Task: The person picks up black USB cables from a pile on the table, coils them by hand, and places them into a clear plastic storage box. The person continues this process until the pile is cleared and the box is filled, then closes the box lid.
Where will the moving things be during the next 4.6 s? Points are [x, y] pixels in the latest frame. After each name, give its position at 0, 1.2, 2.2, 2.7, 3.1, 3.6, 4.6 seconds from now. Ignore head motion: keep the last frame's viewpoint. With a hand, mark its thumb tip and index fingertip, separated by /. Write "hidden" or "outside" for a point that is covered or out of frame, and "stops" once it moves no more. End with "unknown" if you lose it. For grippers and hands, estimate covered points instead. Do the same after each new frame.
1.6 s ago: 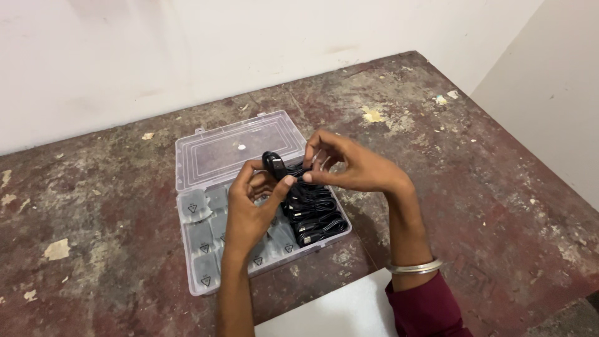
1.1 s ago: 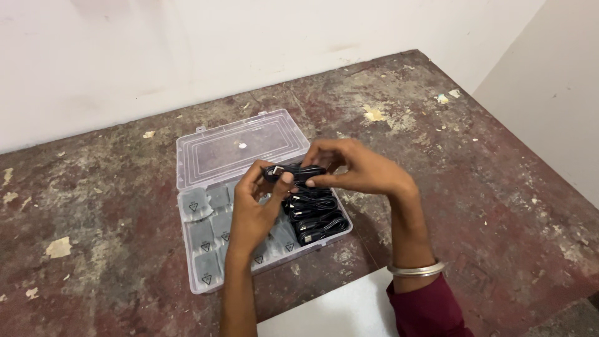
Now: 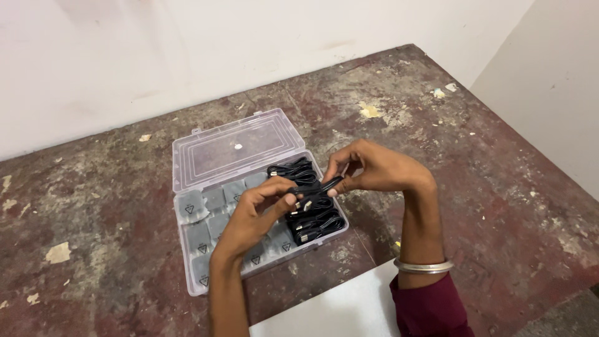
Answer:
coiled black USB cable: [314, 190] [311, 203] [315, 216] [313, 216] [314, 217] [313, 224] [306, 219]
left hand: [295, 199]/[301, 197] [301, 221]/[298, 201] [299, 234]/[297, 209] [299, 230]/[294, 218] [300, 230]/[292, 220] [295, 237]/[293, 215] outside
right hand: [330, 197]/[326, 187] [330, 205]/[324, 202] [341, 212]/[334, 205] [336, 215]/[328, 205] [330, 215]/[333, 194] [325, 227]/[322, 205] [385, 330]/[378, 300]

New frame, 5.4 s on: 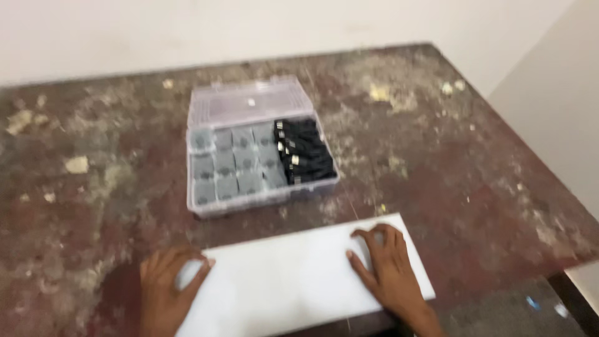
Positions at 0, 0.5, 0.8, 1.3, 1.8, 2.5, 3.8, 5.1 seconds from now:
left hand: [212, 268]/[205, 261] [207, 271]/[199, 269] [211, 273]/[203, 271] [223, 305]/[215, 307] [240, 273]/[233, 273] [238, 252]/[233, 243] [254, 256]/[248, 242] [240, 271]/[231, 262]
right hand: [352, 257]/[357, 236] [354, 264]/[359, 238] [358, 266]/[362, 239] [378, 290]/[383, 271] [356, 262]/[360, 248] [333, 233]/[337, 220] [344, 244]/[349, 235] [336, 258]/[342, 244]

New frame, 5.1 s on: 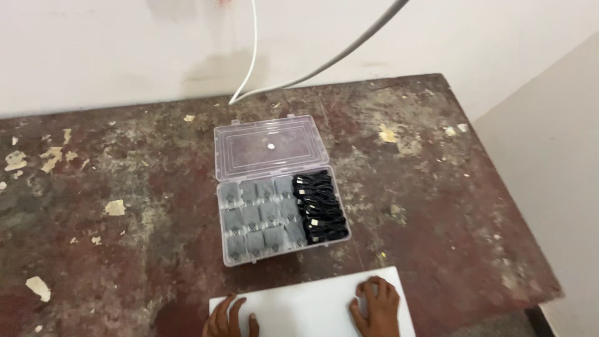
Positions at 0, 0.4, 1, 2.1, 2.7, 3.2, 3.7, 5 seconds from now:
clear plastic storage box with hinged lid: [282, 213] [282, 213] [289, 189] [283, 180] [288, 181] [289, 182] [286, 180] [278, 165]
left hand: [251, 313]/[242, 302] [234, 288]/[220, 265] [223, 144]/[219, 136] [240, 194]/[230, 160] [259, 225]/[253, 188] [261, 241]/[254, 199] [261, 248]/[252, 201] [251, 209]/[244, 171]
right hand: [351, 302]/[358, 288] [388, 228]/[390, 225] [338, 126]/[338, 116] [327, 156]/[318, 143] [336, 189]/[325, 166] [331, 229]/[325, 177] [332, 229]/[324, 177] [318, 200]/[313, 153]

